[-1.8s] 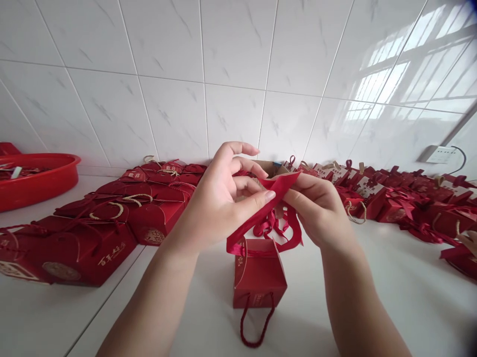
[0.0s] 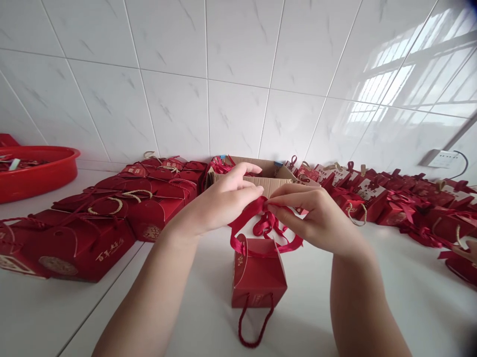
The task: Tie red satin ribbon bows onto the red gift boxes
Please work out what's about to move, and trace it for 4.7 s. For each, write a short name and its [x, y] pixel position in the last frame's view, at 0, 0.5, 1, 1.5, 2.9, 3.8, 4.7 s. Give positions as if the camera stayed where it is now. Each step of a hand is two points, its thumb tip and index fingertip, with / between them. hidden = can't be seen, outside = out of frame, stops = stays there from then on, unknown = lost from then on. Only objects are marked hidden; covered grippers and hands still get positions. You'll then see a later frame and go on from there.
small red gift box with cord handle: [259, 274] [259, 274] [258, 271] [261, 280] [262, 280] [272, 286] [277, 290]
red satin ribbon: [261, 205] [263, 208] [256, 251] [258, 252] [263, 258] [270, 247] [264, 249]
left hand: [263, 186]/[264, 173] [237, 193]/[249, 174] unknown
right hand: [275, 210]/[268, 222] [307, 201]/[299, 212] [332, 265]/[332, 271] [264, 283]/[255, 233] [283, 263]/[295, 276] [271, 251]/[270, 250] [267, 247]/[268, 256]

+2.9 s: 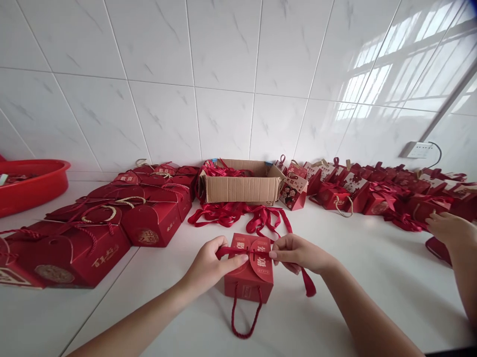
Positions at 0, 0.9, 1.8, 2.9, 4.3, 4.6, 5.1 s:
small red gift box with cord handle: [250, 270] [256, 272] [261, 275] [258, 275] [252, 280] [249, 289] [252, 288]
red satin ribbon: [252, 252] [257, 240] [252, 243] [256, 234] [253, 243] [254, 255] [259, 265]
left hand: [247, 254]/[225, 257] [261, 232]/[259, 236] [245, 240]/[230, 256] [249, 241]/[250, 243] [247, 250]/[248, 250] [247, 253]/[247, 256] [248, 257]/[249, 259]
right hand: [270, 254]/[282, 266] [258, 244]/[258, 244] [255, 241]/[256, 250] [258, 241]/[262, 239] [255, 245]/[248, 257] [262, 251]/[257, 238] [278, 236]/[268, 242]

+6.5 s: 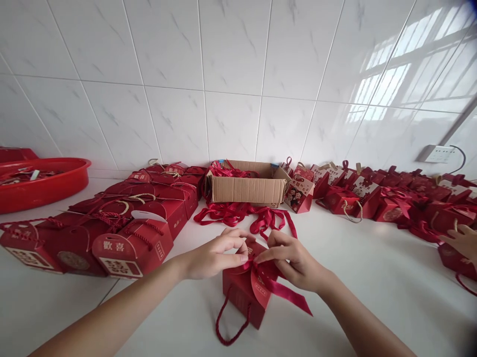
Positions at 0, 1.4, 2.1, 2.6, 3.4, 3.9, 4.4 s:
small red gift box with cord handle: [250, 286] [252, 291] [256, 291] [258, 294] [253, 294] [269, 235] hidden
red satin ribbon: [255, 263] [261, 264] [265, 264] [267, 262] [255, 267] [274, 220] hidden
left hand: [246, 260]/[242, 268] [259, 251]/[243, 262] [261, 260]/[240, 262] [267, 258]/[239, 263] [251, 256]/[227, 260] [228, 229]/[230, 224] [232, 231]/[233, 229]
right hand: [276, 254]/[254, 264] [276, 247]/[271, 245] [273, 236]/[278, 231] [274, 240]/[280, 234] [286, 279]/[263, 237] [279, 262]/[277, 214] unknown

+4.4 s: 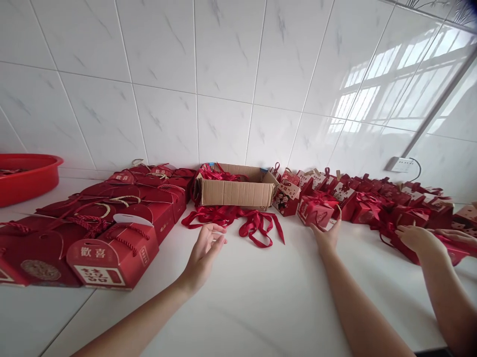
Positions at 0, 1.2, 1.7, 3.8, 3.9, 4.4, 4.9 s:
small red gift box with cord handle: [113, 256] [136, 254] [224, 234] [245, 226] stops
red satin ribbon: hidden hidden hidden [317, 192] [309, 193] [269, 236] [266, 243]
left hand: [222, 234]/[222, 232] [141, 235]/[133, 213] [221, 221]/[218, 210] [233, 244]/[232, 246] [234, 246]/[235, 243] [257, 265]/[257, 260] [262, 270]/[258, 273]

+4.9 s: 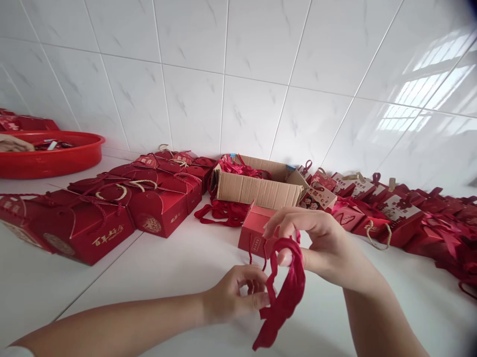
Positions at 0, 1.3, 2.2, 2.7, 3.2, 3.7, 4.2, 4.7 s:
red satin ribbon: [289, 273] [260, 268] [302, 240] [331, 255] [326, 252] [318, 287] [301, 287] [299, 285]
left hand: [278, 305]/[272, 302] [250, 261]/[254, 291] [262, 268]/[253, 284] [263, 272]/[248, 288] [265, 273]/[250, 289] [273, 301]/[263, 310] [273, 300]/[263, 306] [273, 299]/[262, 302]
right hand: [272, 256]/[288, 263] [264, 251]/[274, 243] [337, 203]/[340, 203] unknown

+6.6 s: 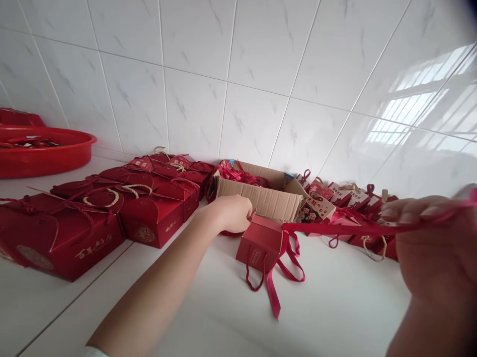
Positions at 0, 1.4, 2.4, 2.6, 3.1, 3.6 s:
small red gift box with cord handle: [261, 244] [265, 258] [266, 254] [266, 254] [264, 255] [265, 259]
red satin ribbon: hidden [284, 269] [283, 240] [281, 237] [289, 238] [289, 236]
left hand: [248, 227]/[245, 230] [257, 223]/[257, 227] [250, 196]/[250, 195] [250, 229]/[252, 228] [259, 210]/[248, 218] [267, 179]/[262, 196]

